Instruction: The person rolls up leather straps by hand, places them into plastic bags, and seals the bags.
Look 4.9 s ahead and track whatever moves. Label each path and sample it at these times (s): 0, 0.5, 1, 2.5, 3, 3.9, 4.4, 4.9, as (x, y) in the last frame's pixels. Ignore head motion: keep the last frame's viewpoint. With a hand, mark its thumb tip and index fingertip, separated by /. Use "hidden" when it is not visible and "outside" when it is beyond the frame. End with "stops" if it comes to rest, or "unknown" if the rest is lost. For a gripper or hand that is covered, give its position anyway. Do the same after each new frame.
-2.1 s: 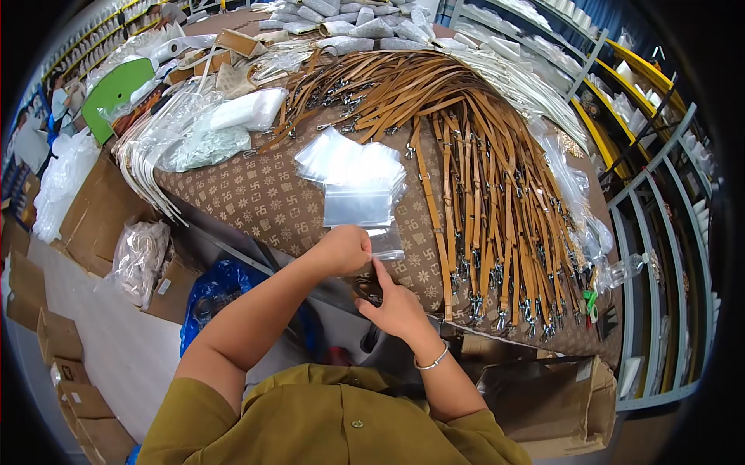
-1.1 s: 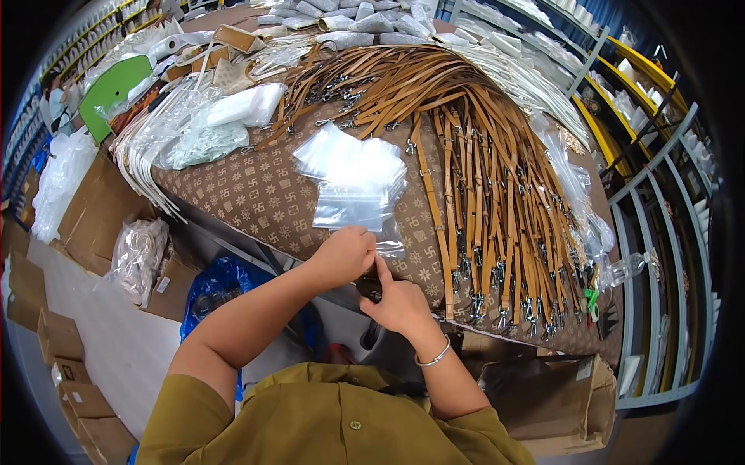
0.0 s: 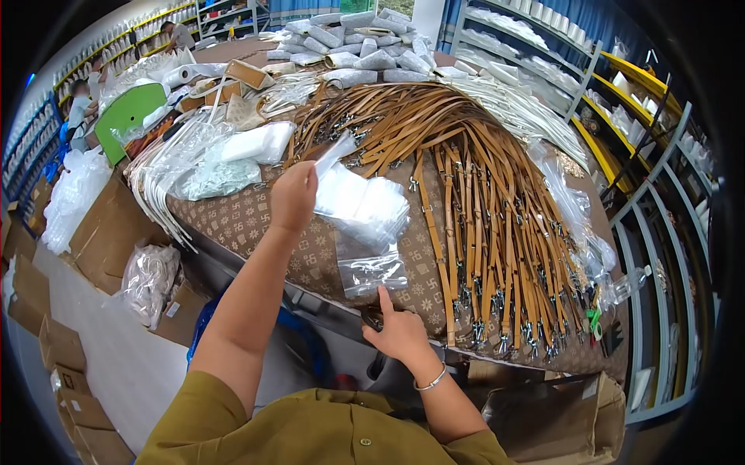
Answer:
coiled tan leather strap: (372, 316) (373, 317) (385, 314) (366, 308) (370, 308) (366, 338) hidden hidden
clear zip bag: (371, 267) (375, 266) (382, 262) (348, 292) (343, 289) (358, 325) (397, 341) (408, 325)
left hand: (315, 179)/(313, 170) (367, 292)/(369, 279) (370, 268)/(370, 264) (371, 306)/(386, 303) (375, 308)/(393, 303) (352, 318)/(388, 318) (379, 346)/(382, 330) (394, 329)/(395, 322)
right hand: (367, 329)/(386, 287) (368, 330)/(385, 287) (379, 328)/(399, 287) (362, 331)/(381, 293) (374, 323)/(385, 288) (405, 329)/(402, 317) (414, 331)/(413, 334) (412, 321)/(407, 314)

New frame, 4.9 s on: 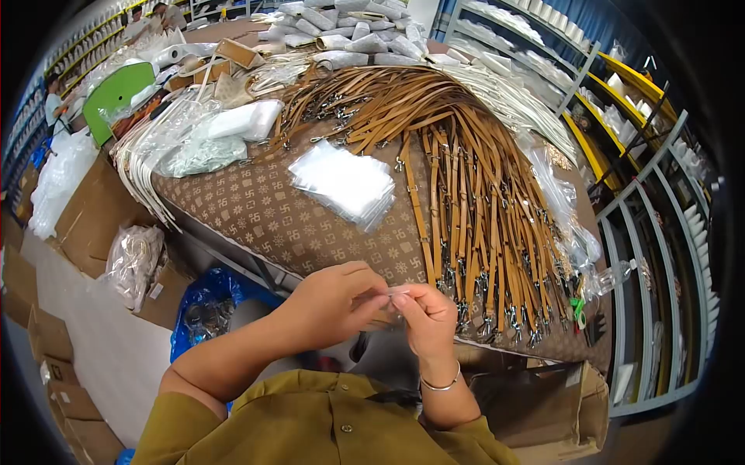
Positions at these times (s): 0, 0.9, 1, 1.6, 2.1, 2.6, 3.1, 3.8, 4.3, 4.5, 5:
coiled tan leather strap: hidden (368, 306) (365, 306) (346, 325) (346, 329) (298, 314) (192, 311) hidden hidden hidden hidden
clear zip bag: (392, 299) (380, 297) (377, 298) (356, 314) (352, 318) (305, 311) (196, 314) hidden hidden hidden hidden
tan leather strap with clasps: (420, 227) (420, 227) (420, 227) (420, 227) (420, 227) (420, 227) (420, 227) (425, 230) (401, 292) (435, 297) (510, 262)
left hand: (378, 302)/(379, 295) (331, 296)/(329, 293) (331, 294)/(326, 292) (347, 305)/(349, 303) (347, 309)/(347, 308) (277, 285)/(274, 287) (214, 344)/(210, 341) (335, 337)/(341, 328) (407, 262)/(416, 266) (436, 312)/(436, 308) (422, 368)/(436, 341)
right hand: (396, 295)/(391, 288) (427, 284)/(426, 278) (426, 285)/(425, 279) (369, 310)/(368, 304) (361, 310)/(361, 305) (388, 316)/(387, 312) (431, 280)/(434, 277) (433, 275)/(445, 276) (417, 367)/(418, 364) (450, 321)/(439, 312) (517, 296)/(511, 284)

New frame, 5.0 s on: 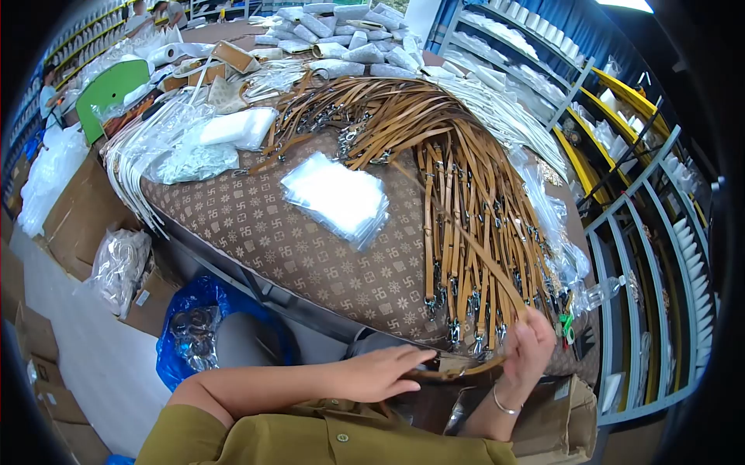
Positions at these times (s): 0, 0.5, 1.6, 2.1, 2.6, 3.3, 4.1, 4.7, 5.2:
tan leather strap with clasps: (508, 288) (425, 315) (362, 346) (399, 445) (339, 399) (357, 335) (347, 352) (367, 343) (348, 331)
left hand: (417, 389)/(430, 362) (442, 434)/(469, 416) (413, 455)/(411, 445) (243, 418)/(257, 413) (285, 409)/(289, 413) (293, 360)/(301, 354) (349, 299)/(347, 289) (355, 351)/(369, 368) (349, 306)/(364, 300)
right hand: (512, 320)/(507, 308) (503, 427)/(494, 416) (442, 415)/(418, 397) (558, 455)/(545, 424) (370, 415)/(359, 396) (426, 348)/(424, 335) (358, 384)/(357, 374) (378, 344)/(371, 325) (350, 397)/(351, 385)

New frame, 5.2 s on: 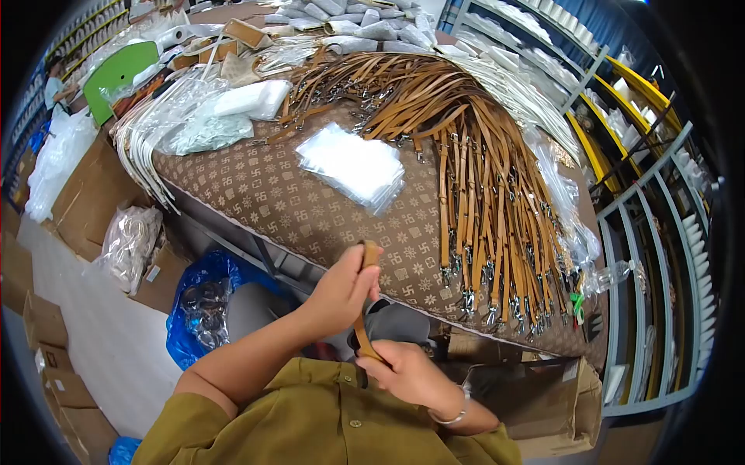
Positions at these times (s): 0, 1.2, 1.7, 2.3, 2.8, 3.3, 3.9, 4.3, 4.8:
tan leather strap with clasps: (365, 291) (382, 277) (391, 318) (353, 227) (399, 315) (376, 301) (396, 255) (394, 248) (389, 238)
left hand: (368, 262)/(382, 258) (385, 287)/(380, 274) (375, 315)/(384, 341) (350, 225)/(368, 204) (387, 322)/(380, 327) (363, 278)/(390, 301) (382, 257)/(395, 239) (378, 254)/(390, 243) (354, 170)/(354, 160)
right hand: (365, 360)/(366, 348) (401, 339)/(406, 333) (406, 334)/(397, 305) (380, 357)/(387, 358) (439, 303)/(443, 292) (392, 302)/(393, 285) (387, 271)/(413, 229) (383, 263)/(414, 236) (381, 254)/(412, 232)

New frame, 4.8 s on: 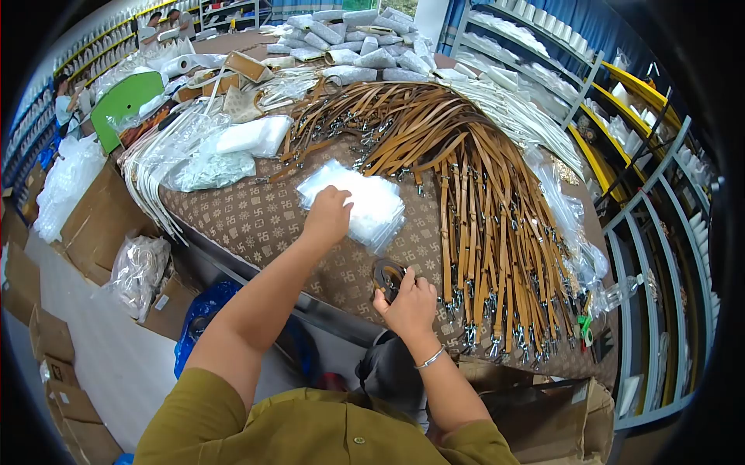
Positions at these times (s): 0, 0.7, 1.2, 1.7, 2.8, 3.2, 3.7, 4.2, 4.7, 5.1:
tan leather strap with clasps: (389, 277) (390, 276) (389, 279) (389, 277) (360, 311) (350, 317) (355, 313) (377, 302) (365, 301) (365, 311)
clear zip bag: hidden hidden hidden (346, 198) (347, 249) (361, 266) (366, 262) (345, 267) (352, 280) (350, 289)
left hand: (352, 210)/(353, 199) (331, 183)/(326, 184) (360, 220)/(359, 214) (341, 210)/(338, 207) (343, 275)/(344, 271) (351, 286)/(350, 282) (355, 251)/(352, 248) (358, 285)/(356, 282) (341, 300)/(345, 296) (350, 300)/(368, 293)
right hand: (381, 293)/(411, 270) (380, 292)/(411, 269) (379, 293)/(410, 268) (377, 293)/(411, 269) (355, 323)/(381, 285) (341, 327)/(362, 288) (342, 323)/(365, 288) (368, 318)/(397, 283) (355, 316)/(386, 290) (353, 327)/(382, 296)

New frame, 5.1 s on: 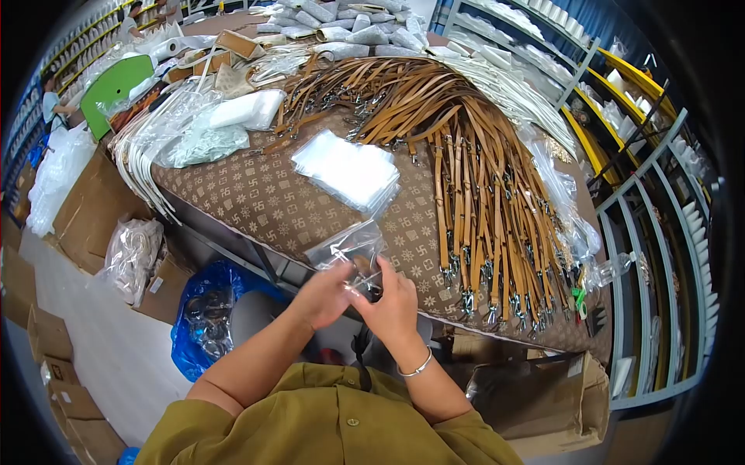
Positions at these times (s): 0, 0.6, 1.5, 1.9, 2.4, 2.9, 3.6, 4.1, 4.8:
tan leather strap with clasps: (364, 274) (357, 273) (390, 298) (398, 303) (396, 300) (398, 298) (419, 285) (333, 347) (192, 323)
clear zip bag: (348, 252) (340, 257) (380, 288) (398, 294) (397, 292) (399, 292) (434, 272) (336, 344) (188, 319)
left hand: (349, 262)/(367, 255) (348, 261)/(364, 257) (363, 271)/(366, 252) (394, 284)/(397, 276) (394, 280)/(395, 273) (397, 282)/(396, 275) (318, 270)/(316, 264) (321, 329)/(327, 325) (175, 323)/(165, 313)
right hand: (352, 292)/(381, 258) (352, 295)/(375, 259) (423, 274)/(417, 266) (414, 278)/(410, 271) (410, 276)/(407, 270) (411, 278)/(406, 270) (481, 261)/(478, 260) (363, 330)/(363, 327) (424, 231)/(429, 237)

